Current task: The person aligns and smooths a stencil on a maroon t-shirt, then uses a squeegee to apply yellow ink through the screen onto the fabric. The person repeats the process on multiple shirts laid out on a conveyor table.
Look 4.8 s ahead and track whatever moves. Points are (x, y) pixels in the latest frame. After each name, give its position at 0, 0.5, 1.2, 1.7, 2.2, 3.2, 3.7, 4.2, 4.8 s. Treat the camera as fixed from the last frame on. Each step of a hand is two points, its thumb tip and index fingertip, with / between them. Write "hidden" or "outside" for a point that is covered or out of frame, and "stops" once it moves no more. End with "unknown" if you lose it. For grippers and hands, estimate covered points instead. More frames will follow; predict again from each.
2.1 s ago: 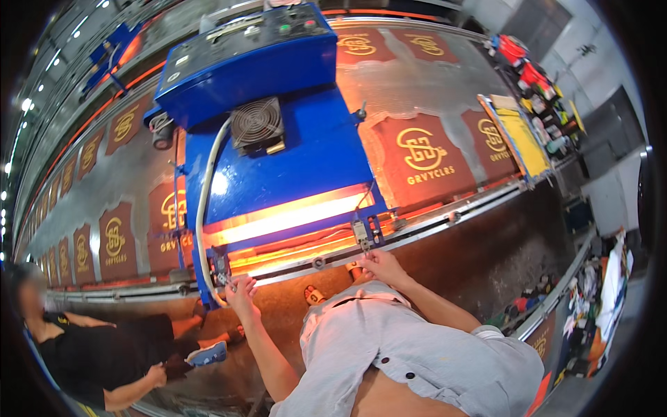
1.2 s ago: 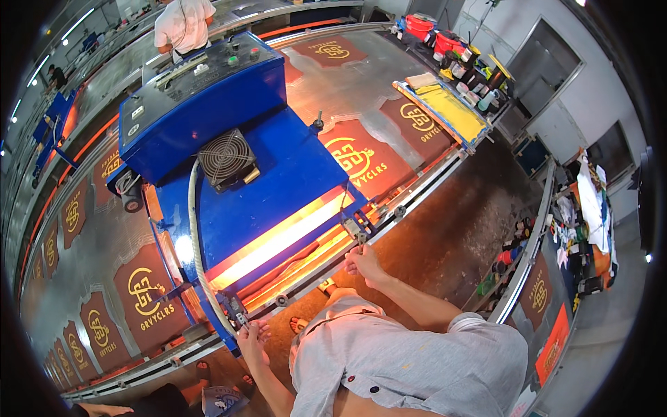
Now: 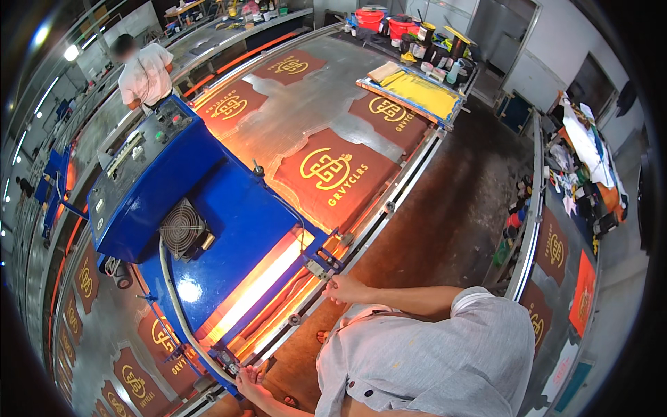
blue flash dryer unit: (198, 229) (216, 216) (189, 222) (179, 230) stops
left hand: (239, 369)/(242, 369) (265, 357)/(266, 356) (230, 358)/(231, 356) (225, 357)/(225, 357) (253, 354)/(253, 355) (324, 387)/(333, 388) (325, 380)/(328, 382) (312, 363)/(317, 363) (314, 332)/(318, 332)
right hand: (321, 294)/(329, 292) (338, 271)/(343, 271) (309, 284)/(314, 284) (306, 291)/(313, 289) (314, 276)/(318, 276) (362, 309)/(368, 311) (368, 296)/(374, 297) (361, 273)/(364, 278) (322, 204)/(320, 208)

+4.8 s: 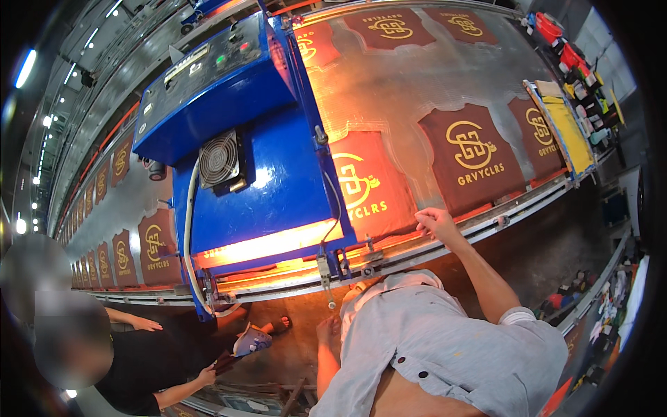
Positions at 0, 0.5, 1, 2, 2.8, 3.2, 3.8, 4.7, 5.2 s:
bundle of blue, yellow and white fabric samples: (251, 341) (251, 341) (251, 341) (251, 341) (353, 224) (337, 248) (335, 249) (362, 210) (365, 201)
maroon printed sample cloth with cartoon patch: (224, 363) (224, 363) (224, 363) (224, 363) (319, 251) (338, 236) (338, 235) (348, 197) (329, 202)
left hand: (331, 316)/(334, 318) (361, 326)/(363, 325) (388, 311)/(392, 309) (277, 340)/(278, 347) (332, 273)/(327, 267) (332, 269)/(327, 269) (325, 255)/(322, 253) (321, 217)/(331, 212) (335, 222)/(339, 224)
right hand: (418, 218)/(415, 219) (373, 247)/(373, 245) (380, 232)/(379, 230) (369, 215)/(369, 217) (376, 210)/(375, 203) (377, 211)/(378, 193) (376, 214)/(378, 197) (395, 213)/(397, 211) (382, 234)/(380, 227)

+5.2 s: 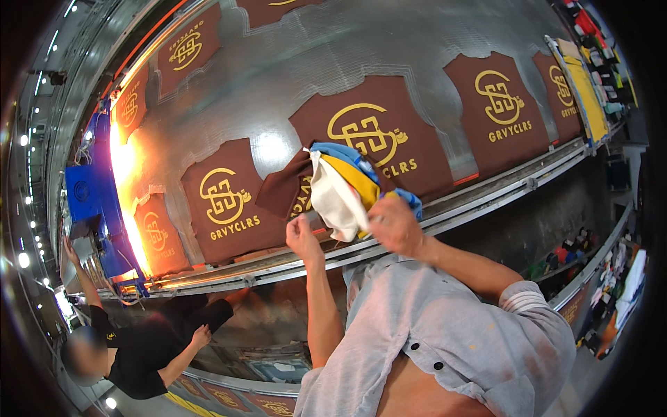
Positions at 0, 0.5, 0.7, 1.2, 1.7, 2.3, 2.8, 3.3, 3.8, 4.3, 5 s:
bundle of blue, yellow and white fabric samples: (346, 190) (342, 234) (349, 243) (371, 249) stops
maroon printed sample cloth with cartoon patch: (292, 188) (323, 201) (322, 206) (326, 235) (341, 231) (394, 200) (378, 179) (385, 203) (388, 196) (380, 179) (368, 150)
left hand: (305, 213)/(312, 213) (338, 233)/(331, 219) (349, 248)/(347, 237) (297, 229)/(302, 215) (308, 239)/(303, 234) (349, 216)/(339, 222) (341, 162)/(338, 155) (343, 199)/(341, 201) (355, 181)/(351, 174) (345, 166)/(340, 162) (350, 144)/(344, 143)
right hand: (375, 233)/(371, 224) (371, 202)/(375, 185) (353, 217)/(353, 202) (373, 247)/(364, 243) (364, 230)/(370, 223) (434, 172)/(445, 167) (415, 149)/(422, 136) (427, 183)/(433, 192) (419, 181)/(424, 167) (400, 144)/(402, 142) (390, 125)/(393, 125)

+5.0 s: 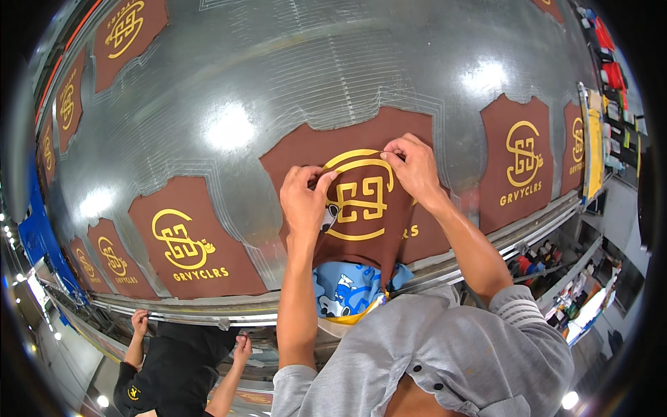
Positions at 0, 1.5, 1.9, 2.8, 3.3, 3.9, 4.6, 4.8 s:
maroon printed sample cloth with cartoon patch: (360, 208) (374, 219) (373, 266) outside (366, 309) (366, 288) (357, 305) (367, 312)
left hand: (328, 175)/(320, 171) (430, 253)/(416, 255) (382, 287)/(388, 282) outside (341, 290)/(343, 282) (304, 277)/(303, 281) (308, 308)/(306, 293) (313, 305)/(288, 288)
right hand: (386, 153)/(390, 152) (420, 199)/(422, 203) (409, 280)/(388, 275) outside/(362, 403) (400, 315)/(404, 308) (383, 271)/(389, 267) (401, 300)/(403, 297) (403, 312)/(394, 299)

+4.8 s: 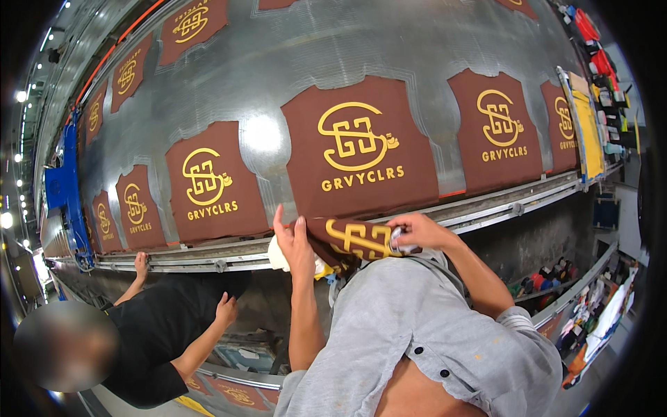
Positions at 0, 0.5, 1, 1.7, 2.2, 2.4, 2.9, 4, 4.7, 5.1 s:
maroon printed sample cloth with cartoon patch: (356, 240) (361, 218) (359, 215) (361, 216) (348, 211) (349, 214) (361, 201) (360, 199) (368, 206) (366, 206)
left hand: (302, 218)/(283, 204) (316, 204)/(310, 197) (314, 202)/(309, 206) (316, 201)/(309, 206) (300, 202)/(297, 202) (299, 213)/(294, 211) (306, 193)/(292, 196) (311, 203)/(298, 188) (315, 204)/(316, 207) (318, 209)/(315, 207)
right hand: (393, 243)/(385, 232) (383, 189)/(388, 192) (373, 181)/(380, 182) (379, 190)/(384, 183) (399, 213)/(403, 205) (396, 212)/(392, 210) (412, 186)/(415, 183) (414, 196)/(413, 184) (420, 187)/(421, 189) (424, 179)/(424, 180)

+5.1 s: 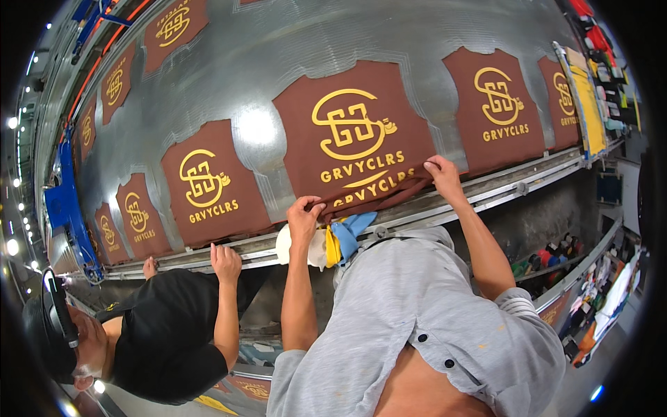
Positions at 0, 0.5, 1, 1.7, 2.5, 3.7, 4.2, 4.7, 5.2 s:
maroon printed sample cloth with cartoon patch: (370, 194) (357, 192) (366, 193) (365, 189) (365, 183) (337, 226) (272, 268) (207, 301) (210, 298)
left hand: (321, 200)/(318, 198) (324, 191)/(316, 183) (360, 220)/(347, 199) (327, 194)/(319, 190) (320, 170)/(313, 169) (311, 224)/(307, 224) (256, 246)/(263, 243) (146, 341)/(147, 336) (169, 301)/(172, 297)
right hand: (427, 163)/(427, 164) (387, 200)/(381, 181) (396, 211)/(393, 197) (401, 171)/(404, 162) (395, 153)/(400, 151) (375, 228)/(375, 223) (285, 296)/(294, 290) (231, 338)/(231, 334) (239, 304)/(245, 302)

